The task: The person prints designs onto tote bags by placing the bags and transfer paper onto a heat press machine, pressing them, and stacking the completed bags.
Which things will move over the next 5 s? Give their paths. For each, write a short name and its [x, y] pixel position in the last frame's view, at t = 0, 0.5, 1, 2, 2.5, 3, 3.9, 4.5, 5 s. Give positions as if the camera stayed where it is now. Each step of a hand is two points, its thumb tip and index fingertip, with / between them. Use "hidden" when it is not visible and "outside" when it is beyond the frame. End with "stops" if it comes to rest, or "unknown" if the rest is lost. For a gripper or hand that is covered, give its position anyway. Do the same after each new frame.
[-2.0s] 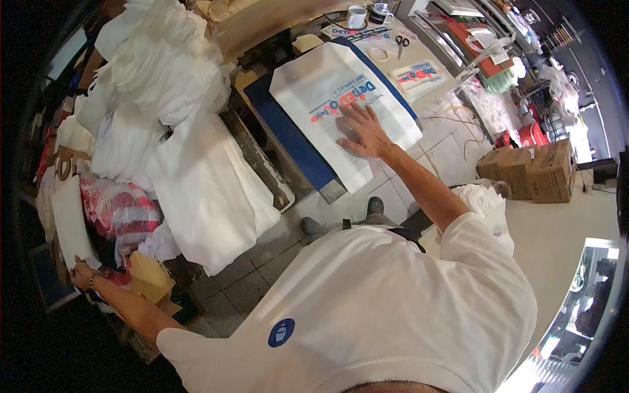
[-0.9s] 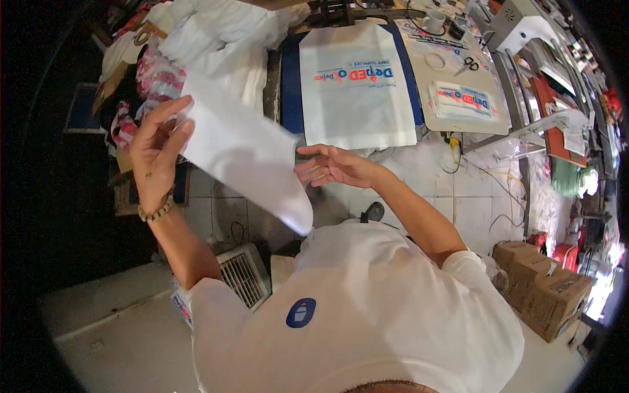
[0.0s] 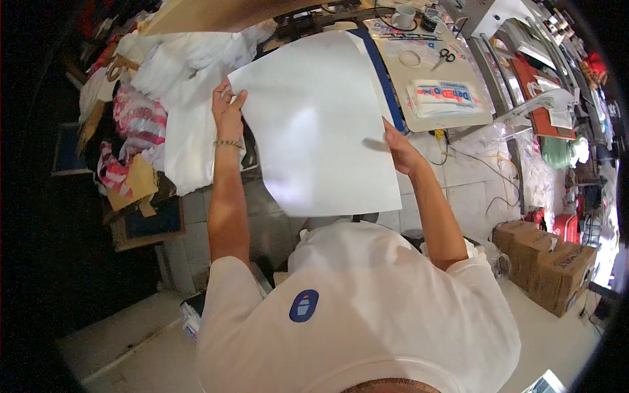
white paper sheet: [316, 128] [313, 77] [302, 72] [290, 70] [289, 71] [297, 56] [347, 61] [341, 65] [323, 63]
heat press lid with handle: [201, 14] [201, 14] [201, 14] [201, 14] [201, 14] [201, 14] [229, 9] [229, 10] [225, 12]
left hand: [247, 90]/[232, 79] [276, 60]/[264, 50] [279, 65]/[268, 60] [276, 63]/[271, 58] [278, 61]/[273, 56] [280, 56]/[273, 45] [279, 7]/outside [271, 7]/outside [261, 11]/outside
right hand: [381, 129]/[371, 117] [375, 101]/[387, 83] [373, 103]/[386, 88] [374, 102]/[382, 88] [374, 102]/[381, 90] [375, 102]/[381, 92] [384, 108]/[393, 94] [384, 118]/[384, 105] [384, 118]/[380, 108]

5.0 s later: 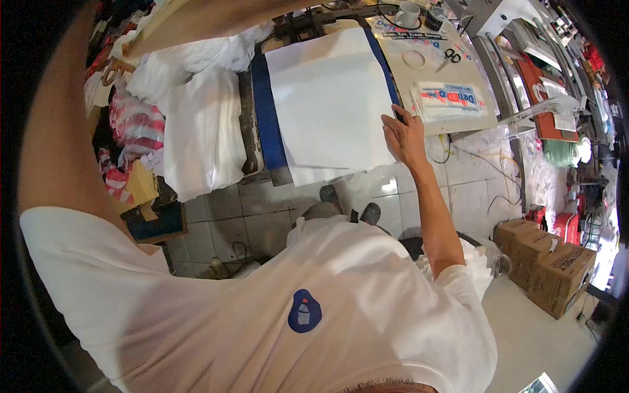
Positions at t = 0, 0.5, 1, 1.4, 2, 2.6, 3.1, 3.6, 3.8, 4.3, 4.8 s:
white paper sheet: [330, 100] [314, 105] [316, 107] [321, 117] [402, 224] hidden hidden hidden hidden hidden hidden
heat press lid with handle: [216, 20] [211, 22] [215, 22] [216, 23] [380, 141] [370, 101] [326, 90] [317, 94] [314, 90] [314, 89] [320, 92]
left hand: [255, 23]/outside [248, 27]/[235, 1] [244, 29]/[223, 7] [243, 34]/[213, 14] [359, 209]/[294, 172] [364, 193]/[352, 188] [342, 178]/[335, 173] [316, 72]/[295, 69] [316, 71]/[296, 69] stops
right hand: [389, 127]/[385, 116] [387, 129]/[383, 117] [380, 133]/[384, 117] [378, 134]/[382, 116] [428, 130]/[420, 123] [321, 211]/[313, 181] [342, 165]/[337, 144] [313, 189]/[326, 180] stops

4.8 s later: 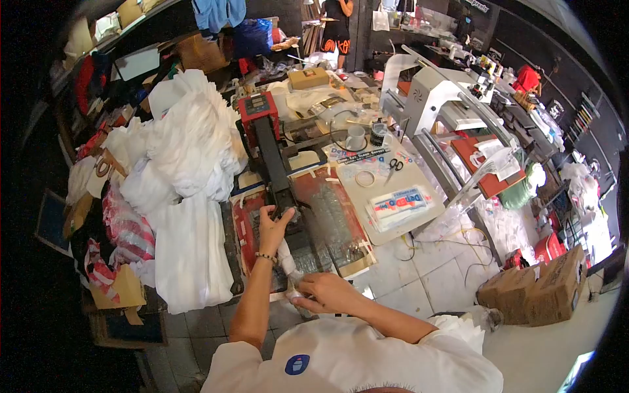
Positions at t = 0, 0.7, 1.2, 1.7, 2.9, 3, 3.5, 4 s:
heat press lid with handle: [300, 231] [301, 230] [314, 231] [328, 236] [316, 235] [315, 233] [301, 235] [298, 241]
right hand: [297, 299]/[307, 291] [298, 298]/[306, 290] [299, 298]/[311, 292] [302, 298]/[308, 291] [302, 296]/[308, 289] [300, 295]/[307, 289] [301, 302]/[318, 296] [299, 304]/[322, 300]

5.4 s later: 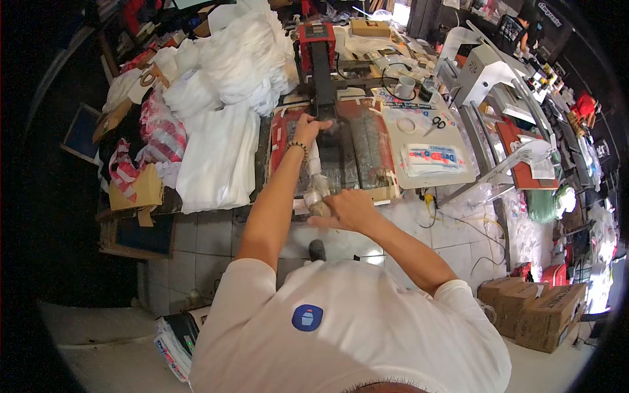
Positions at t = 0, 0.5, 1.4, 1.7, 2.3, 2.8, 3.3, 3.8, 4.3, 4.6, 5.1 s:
white paper sheet: hidden [334, 150] [334, 150] [334, 150] [334, 150] [333, 153] [329, 151] [379, 153] [392, 206] [340, 161] [217, 178]
heat press lid with handle: [332, 149] [338, 162] [326, 76] [326, 72] [334, 72] [345, 63] [327, 49] stops
left hand: [330, 120]/[314, 115] [291, 65]/[293, 72] [354, 165]/[345, 144] [360, 151]/[346, 128] [338, 134]/[318, 116] [308, 129]/[292, 119] [302, 131]/[286, 122] [388, 195]/[390, 190] [369, 213]/[358, 208] [285, 187]/[271, 167] [180, 185]/[176, 174]
right hand: [312, 222]/[337, 209] [302, 153]/[346, 138] outside [447, 2]/[466, 15] [470, 24]/[483, 35] outside/[442, 5] [380, 175]/[381, 174] [407, 205]/[420, 194] [447, 200]/[454, 184] [397, 197]/[404, 176] [302, 200]/[297, 186]

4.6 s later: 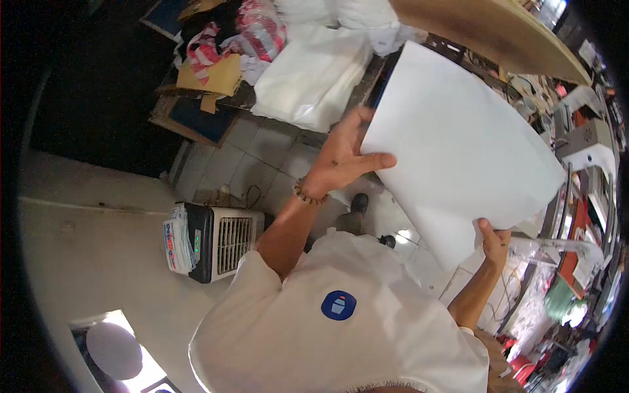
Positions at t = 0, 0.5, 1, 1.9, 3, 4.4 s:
white paper sheet: [457, 152] [322, 103] [243, 32] [267, 46] stops
left hand: [395, 149]/[386, 116] [263, 85]/[263, 73] [221, 12]/[218, 10] [247, 51]/[237, 47] [383, 91]/[385, 79] [469, 143]/[468, 117]
right hand: [479, 217]/[494, 198] [392, 164]/[392, 146] [327, 136]/[329, 130] [332, 120]/[333, 122] [446, 130]/[463, 126] [462, 197]/[478, 185]

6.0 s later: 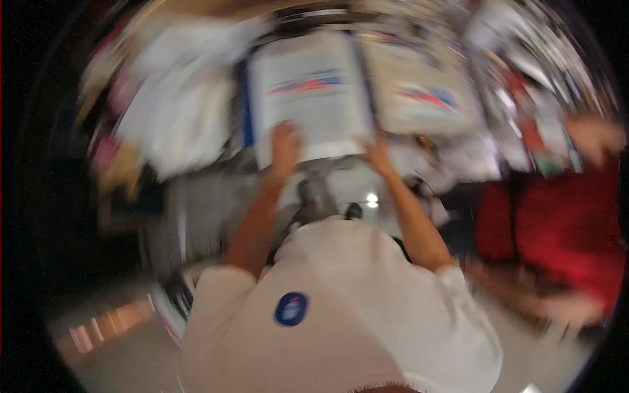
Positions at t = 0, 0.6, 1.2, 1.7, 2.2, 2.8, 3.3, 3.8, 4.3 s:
left hand: [299, 136]/[295, 130] [206, 276]/[197, 282] [206, 241]/[208, 244] [188, 160]/[194, 165] [184, 82]/[187, 83] [192, 89]/[190, 84] [190, 72]/[190, 74] [199, 63]/[197, 63] [200, 66]/[197, 67]
right hand: [360, 146]/[365, 125] [378, 125]/[371, 124] [288, 189]/[286, 186] [243, 100]/[254, 83] [262, 98]/[281, 79] [240, 77]/[258, 59] [231, 63]/[245, 44] [241, 62]/[247, 45] [235, 66]/[240, 46]

